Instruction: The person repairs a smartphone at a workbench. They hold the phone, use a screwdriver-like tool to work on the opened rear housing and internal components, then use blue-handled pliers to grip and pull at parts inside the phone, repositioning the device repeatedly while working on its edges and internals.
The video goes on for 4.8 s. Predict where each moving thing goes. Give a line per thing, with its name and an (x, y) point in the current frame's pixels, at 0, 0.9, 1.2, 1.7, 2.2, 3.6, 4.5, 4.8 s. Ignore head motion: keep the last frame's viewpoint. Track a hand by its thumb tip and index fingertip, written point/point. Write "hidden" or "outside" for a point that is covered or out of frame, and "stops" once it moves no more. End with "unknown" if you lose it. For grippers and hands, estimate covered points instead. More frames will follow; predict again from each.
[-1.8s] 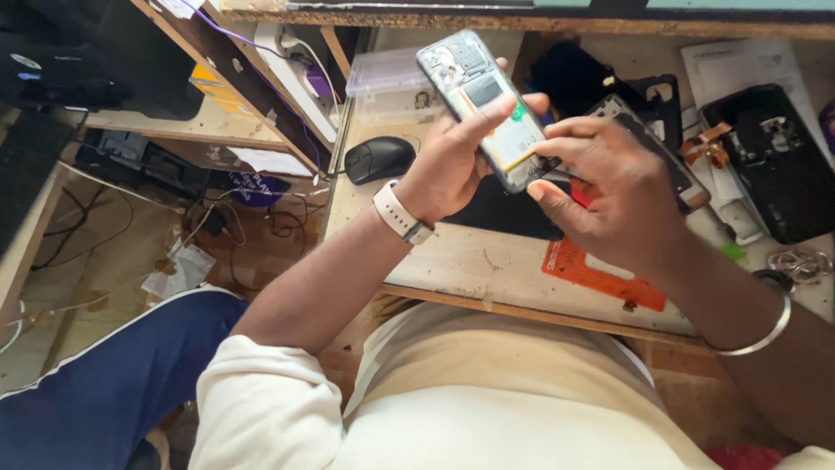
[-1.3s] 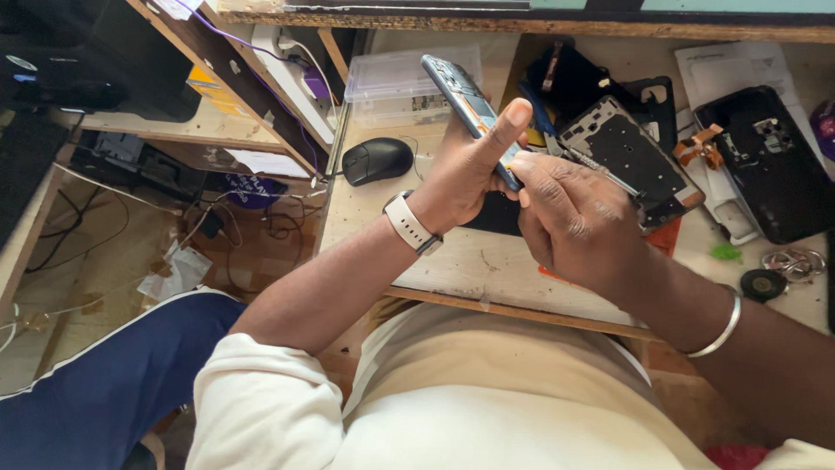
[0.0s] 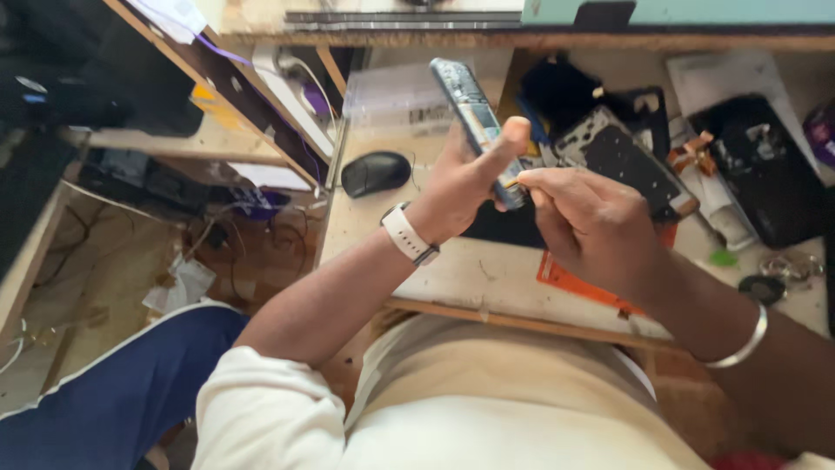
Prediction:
opened blue smartphone: (478, 131) (496, 133) (500, 130) (505, 129) (483, 114) (518, 202) (531, 200) (531, 200)
left hand: (518, 128)/(508, 119) (541, 188)/(505, 82) (551, 186)/(506, 89) (550, 197)/(491, 102) (528, 162)/(481, 93) (492, 265)/(537, 210) (509, 246)/(558, 160) (508, 245)/(557, 158)
right hand: (536, 195)/(525, 174) (528, 212)/(535, 152) (526, 211)/(526, 147) (512, 211)/(525, 150) (546, 194)/(537, 164) (547, 206)/(574, 179) (554, 213)/(585, 206) (556, 213)/(582, 208)

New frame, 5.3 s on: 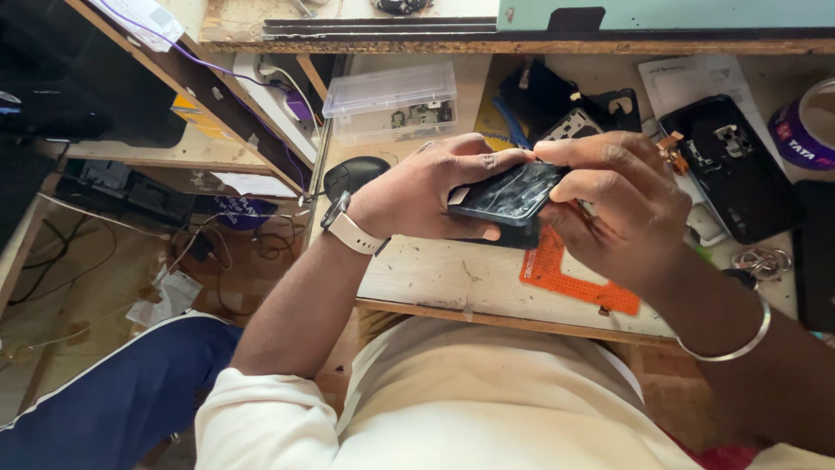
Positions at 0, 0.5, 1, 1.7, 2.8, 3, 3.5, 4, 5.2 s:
opened blue smartphone: (509, 191) (445, 105) (469, 96) (515, 162) (517, 168) (519, 168) (513, 165) (507, 169) (513, 203)
left hand: (494, 242)/(533, 151) (419, 137)/(478, 99) (476, 143)/(485, 100) (527, 214)/(504, 112) (527, 218)/(508, 119) (527, 219)/(509, 120) (517, 206)/(511, 116) (507, 227)/(507, 133) (501, 260)/(527, 188)
right hand: (523, 205)/(561, 191) (650, 103)/(663, 98) (576, 141)/(593, 138) (576, 171)/(545, 150) (578, 167)/(556, 173) (579, 165)/(556, 169) (575, 163)/(561, 153) (583, 175)/(593, 152) (561, 206)/(570, 208)

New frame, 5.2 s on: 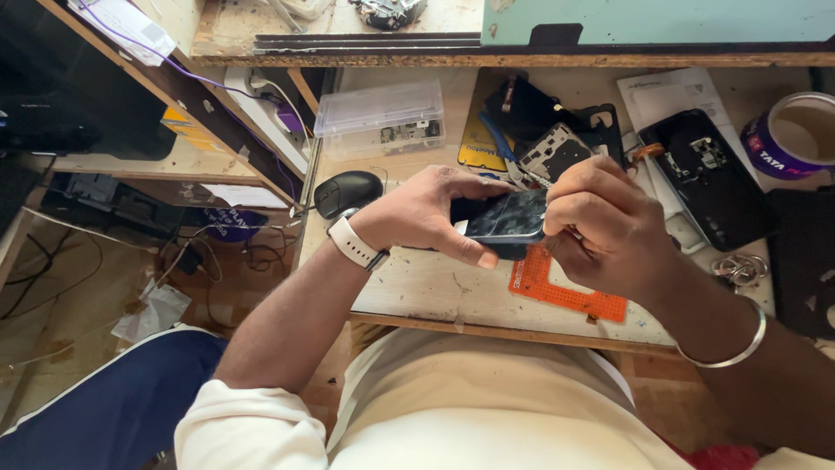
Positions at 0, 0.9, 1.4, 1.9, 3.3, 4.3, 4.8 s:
opened blue smartphone: (498, 215) (494, 214) (489, 191) (478, 198) (463, 231) (449, 204) (453, 213)
silver precision screwdriver: hidden hidden hidden hidden hidden (552, 186) (600, 140)
left hand: (488, 271)/(512, 200) (479, 256)/(507, 208) (468, 226)/(499, 214) (476, 160)/(510, 197) (482, 192)/(493, 162) (459, 163)/(449, 149) (466, 173)/(456, 159)
right hand: (544, 219)/(553, 221) (527, 217)/(561, 199) (518, 200)/(547, 163) (530, 182)/(544, 158) (549, 199)/(530, 159) (558, 205)/(562, 183) (611, 138)/(616, 139)

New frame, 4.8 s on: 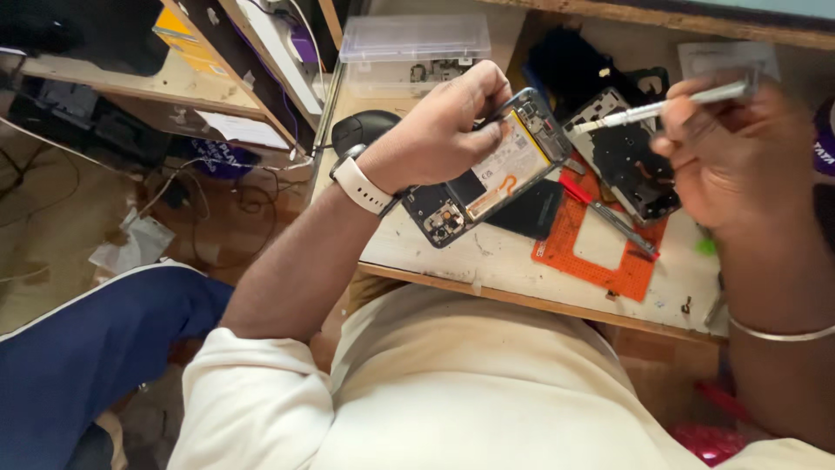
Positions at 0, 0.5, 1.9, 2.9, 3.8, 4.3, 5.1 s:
opened blue smartphone: (485, 170) (496, 185) (493, 194) (492, 182) (491, 188) (494, 194) (500, 198)
silver precision screwdriver: (659, 108) (643, 111) (619, 120) (672, 95) (645, 121) (637, 112) (615, 126)
left hand: (505, 128)/(498, 111) (518, 148)/(513, 129) (523, 158)/(519, 133) (516, 138)/(512, 111) (515, 147)/(520, 127) (524, 156)/(532, 133) (535, 167)/(541, 142)
right hand: (672, 107)/(676, 109) (639, 117)/(639, 109) (627, 113)/(615, 116) (668, 92)/(671, 89) (622, 130)/(686, 74) (638, 116)/(667, 68) (627, 117)/(605, 133)

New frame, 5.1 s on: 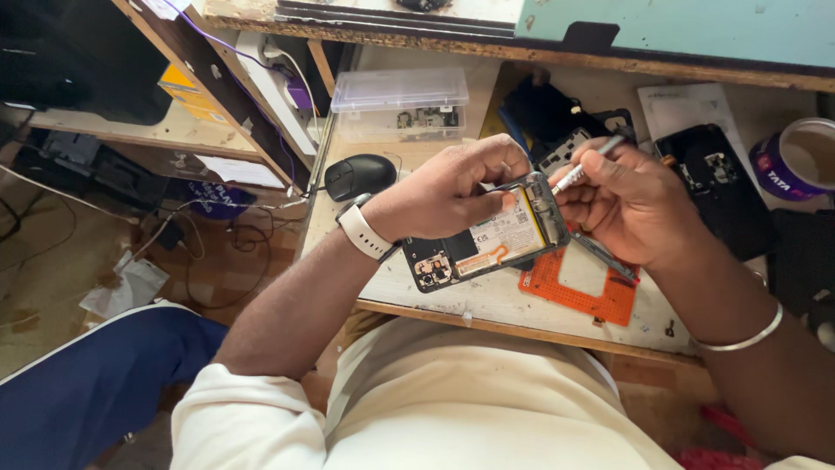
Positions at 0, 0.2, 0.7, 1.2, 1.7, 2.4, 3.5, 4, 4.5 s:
opened blue smartphone: (485, 232) (482, 231) (476, 217) (480, 222) (480, 224) (484, 234) stops
silver precision screwdriver: (587, 164) (584, 162) (553, 204) (546, 214) (548, 218) (580, 227) (586, 195) (587, 197) (595, 192)
left hand: (516, 203)/(519, 180) (508, 200)/(510, 178) (498, 179)/(498, 154) (501, 181)/(495, 160) (499, 185)/(487, 167) (511, 200)/(494, 180) (516, 205)/(511, 190) (517, 204)/(507, 189) (512, 202)/(499, 188)
right hand: (597, 156)/(578, 171) (596, 152)/(576, 168) (527, 205)/(554, 178) (530, 191)/(546, 163) (530, 195)/(549, 169) (537, 214)/(551, 174) (566, 214)/(574, 202) (567, 217)/(578, 206) (570, 207)/(583, 194)

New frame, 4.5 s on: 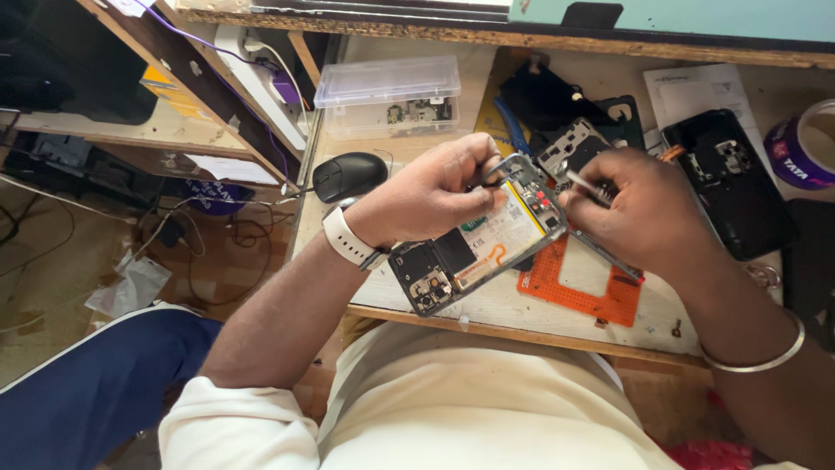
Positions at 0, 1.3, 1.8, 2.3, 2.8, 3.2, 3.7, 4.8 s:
opened blue smartphone: (478, 235) (444, 194) (452, 203) (456, 210) (465, 236) (464, 239) (463, 238) (449, 233)
silver precision screwdriver: (590, 188) (549, 294) stops
blue-handled pliers: (514, 132) (522, 175) (529, 122) (592, 171) (586, 201) (560, 195) (556, 189) (604, 160)
left hand: (503, 200)/(489, 186) (461, 149)/(442, 143) (467, 160)/(448, 151) (476, 168)/(461, 161) (482, 203)/(473, 184) (489, 203)/(482, 177) (485, 197)/(502, 157) (465, 191)/(492, 159)
right hand: (566, 202)/(581, 187) (516, 158)/(539, 135) (519, 95)/(542, 93) (651, 110)/(636, 135) (594, 179)/(544, 184) (535, 216)/(528, 199) (525, 209)/(541, 178) (570, 187)/(604, 129)

